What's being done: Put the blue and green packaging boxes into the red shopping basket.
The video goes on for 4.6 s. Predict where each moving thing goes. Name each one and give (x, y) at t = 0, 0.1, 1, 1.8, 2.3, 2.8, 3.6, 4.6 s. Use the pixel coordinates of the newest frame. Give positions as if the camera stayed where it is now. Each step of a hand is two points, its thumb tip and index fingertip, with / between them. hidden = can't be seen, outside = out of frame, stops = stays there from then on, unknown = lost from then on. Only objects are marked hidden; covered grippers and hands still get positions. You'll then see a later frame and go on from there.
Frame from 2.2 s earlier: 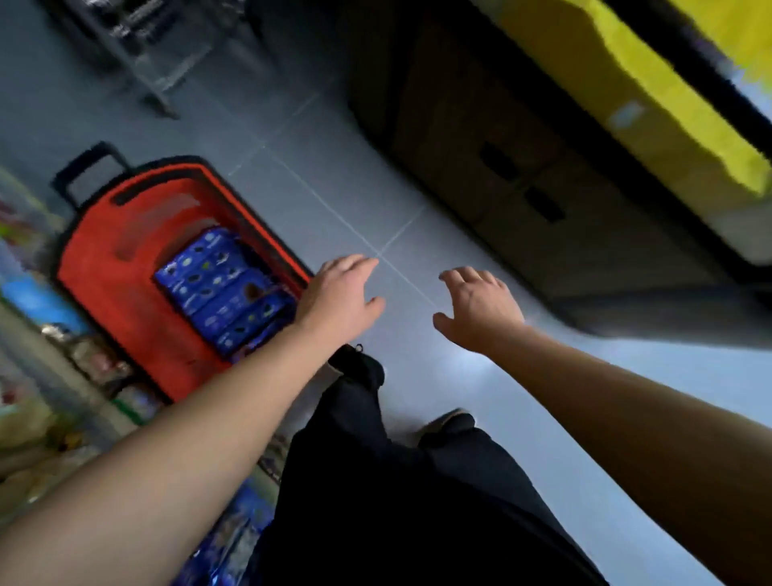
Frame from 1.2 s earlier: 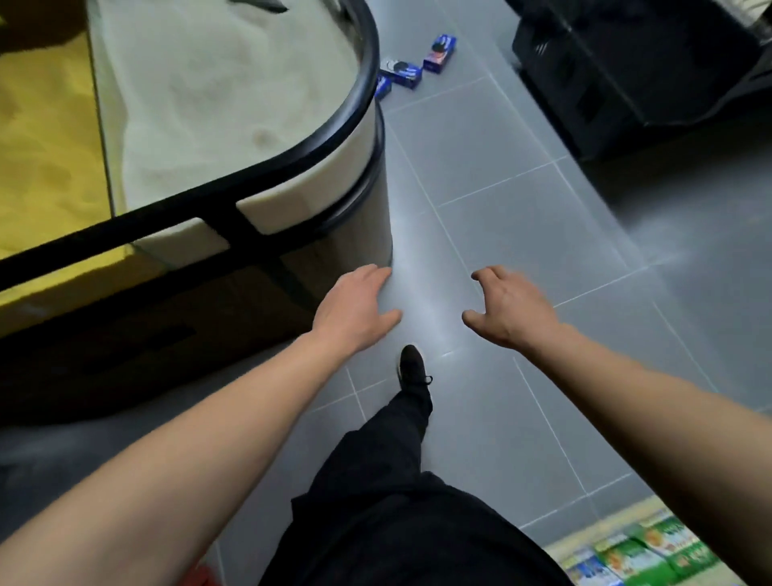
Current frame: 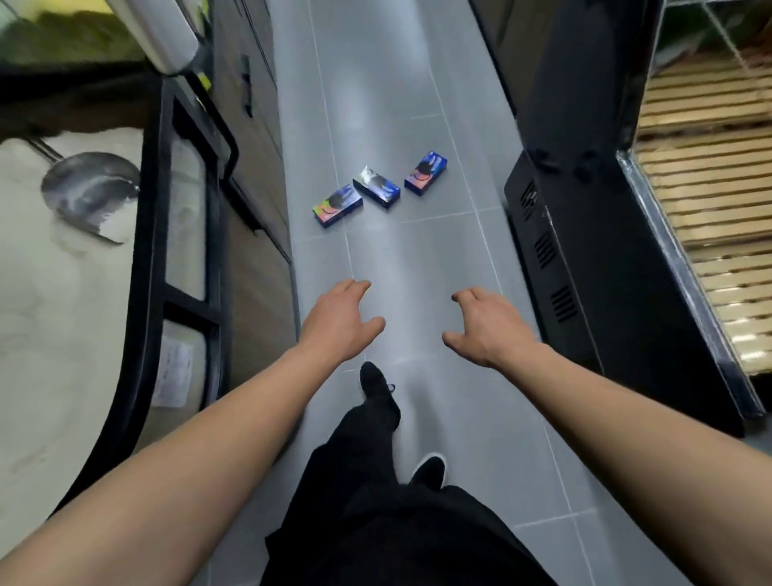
green, pink and blue Oreo box: (338, 204) (338, 204) (338, 204) (338, 204) (337, 203) (344, 171) (358, 65) (438, 328)
left hand: (378, 318)/(365, 279) (379, 280)/(365, 246) (341, 91)/(322, 85) (332, 158)/(320, 163) (326, 207)/(320, 213) (329, 178)/(323, 182) (345, 50)/(323, 70) (488, 339)/(461, 376)
right hand: (447, 330)/(456, 294) (442, 291)/(449, 259) (384, 91)/(384, 84) (360, 155)/(363, 154) (347, 195)/(351, 194) (359, 160)/(362, 156) (380, 49)/(360, 48) (421, 288)/(394, 314)

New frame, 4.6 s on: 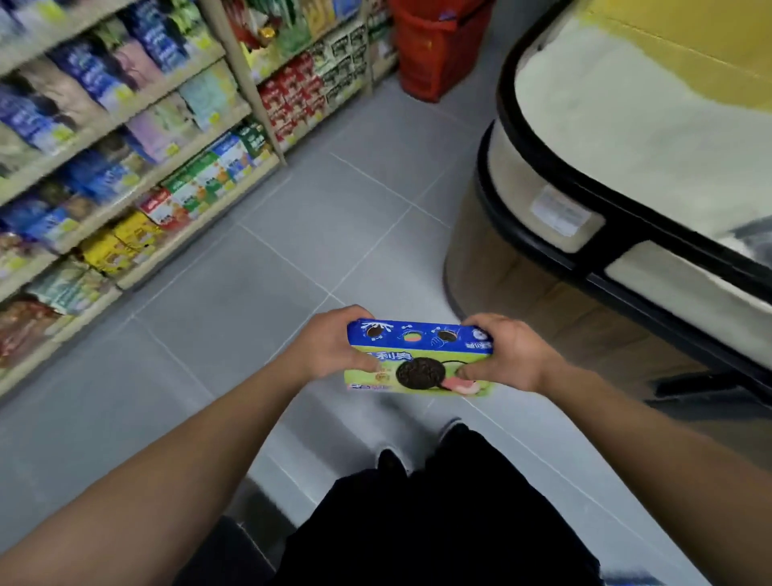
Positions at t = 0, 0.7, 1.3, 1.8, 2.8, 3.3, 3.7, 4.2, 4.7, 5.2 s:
green, pink and blue Oreo box: (420, 356) (318, 148) outside outside outside (424, 11) (417, 29) outside stops
left hand: (377, 369)/(375, 332) (288, 153)/(281, 143) outside outside outside (410, 6)/(415, 4) (406, 24)/(410, 24) outside outside outside
right hand: (461, 375)/(460, 338) (346, 153)/(345, 134) (368, 6)/outside outside outside (430, 16)/(438, 15) (419, 28)/(426, 31) outside outside outside

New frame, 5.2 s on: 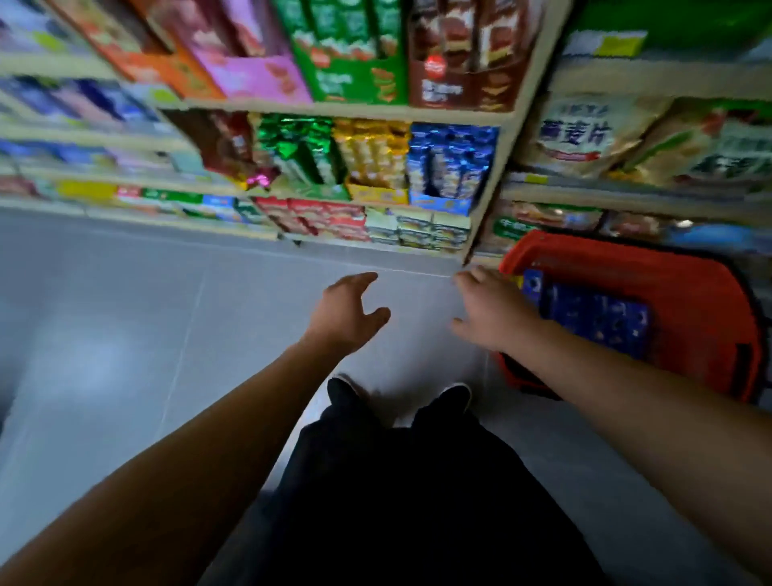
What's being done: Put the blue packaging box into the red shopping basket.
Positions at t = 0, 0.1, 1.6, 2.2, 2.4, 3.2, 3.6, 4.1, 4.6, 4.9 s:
left hand: (387, 309)/(374, 270) (335, 326)/(319, 291) outside outside outside outside outside outside outside outside
right hand: (449, 324)/(458, 288) (401, 329)/(406, 291) outside outside outside outside outside outside outside outside

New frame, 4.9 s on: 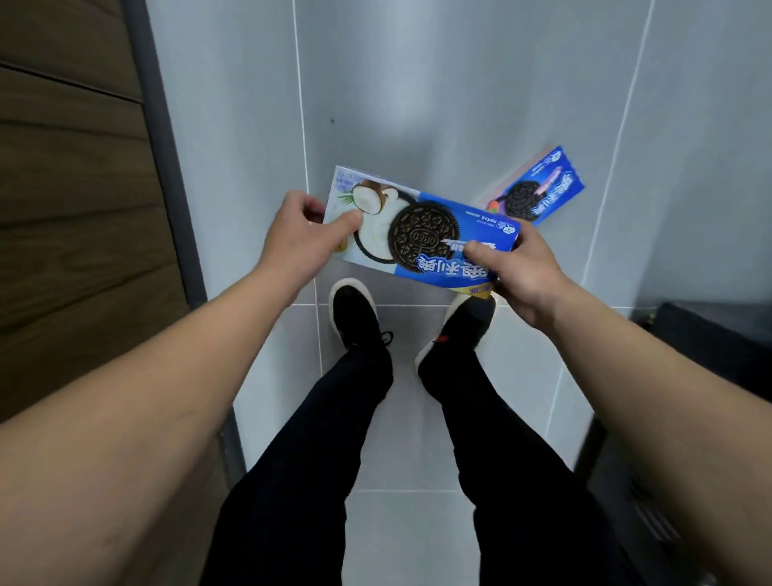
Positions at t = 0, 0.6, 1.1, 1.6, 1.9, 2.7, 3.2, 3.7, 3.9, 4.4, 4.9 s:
blue and white coconut Oreo box: (421, 233) hidden hidden hidden hidden outside outside outside outside outside outside

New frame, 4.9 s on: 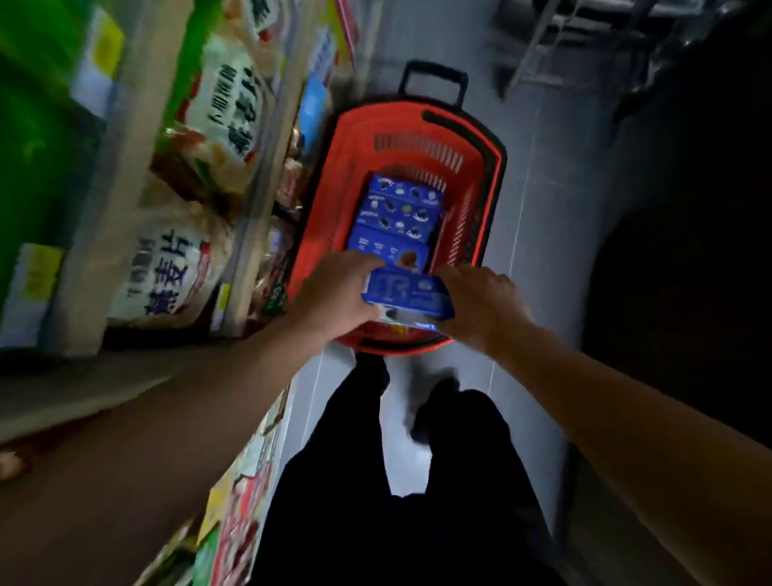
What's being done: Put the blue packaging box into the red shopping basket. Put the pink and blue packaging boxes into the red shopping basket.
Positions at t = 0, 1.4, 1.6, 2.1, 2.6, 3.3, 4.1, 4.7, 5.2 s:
blue and white coconut Oreo box: (408, 296) (396, 274) (396, 274) hidden hidden hidden hidden hidden hidden
left hand: (375, 311)/(382, 272) (374, 252)/(377, 230) (411, 242)/(416, 217) (561, 432)/(600, 405) outside outside outside outside outside
right hand: (437, 318)/(434, 267) (403, 271)/(409, 246) (444, 260)/(457, 232) (574, 498)/(636, 489) outside outside outside outside outside

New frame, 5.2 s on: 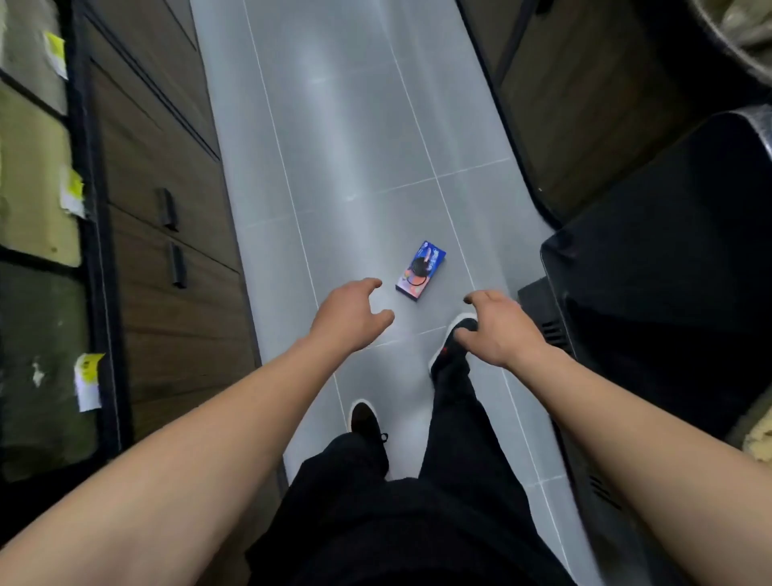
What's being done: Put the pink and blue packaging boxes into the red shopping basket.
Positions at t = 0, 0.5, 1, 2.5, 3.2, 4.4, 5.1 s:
pink and blue Oreo box: (420, 269) (420, 269) (419, 269) (368, 207) (340, 285) outside outside
left hand: (387, 309)/(376, 277) (413, 240)/(399, 232) (407, 270)/(395, 272) (350, 190)/(328, 182) (347, 311)/(370, 321) outside outside
right hand: (459, 329)/(469, 296) (453, 233)/(450, 221) (430, 255)/(433, 246) (401, 179)/(368, 135) (357, 243)/(322, 254) outside outside

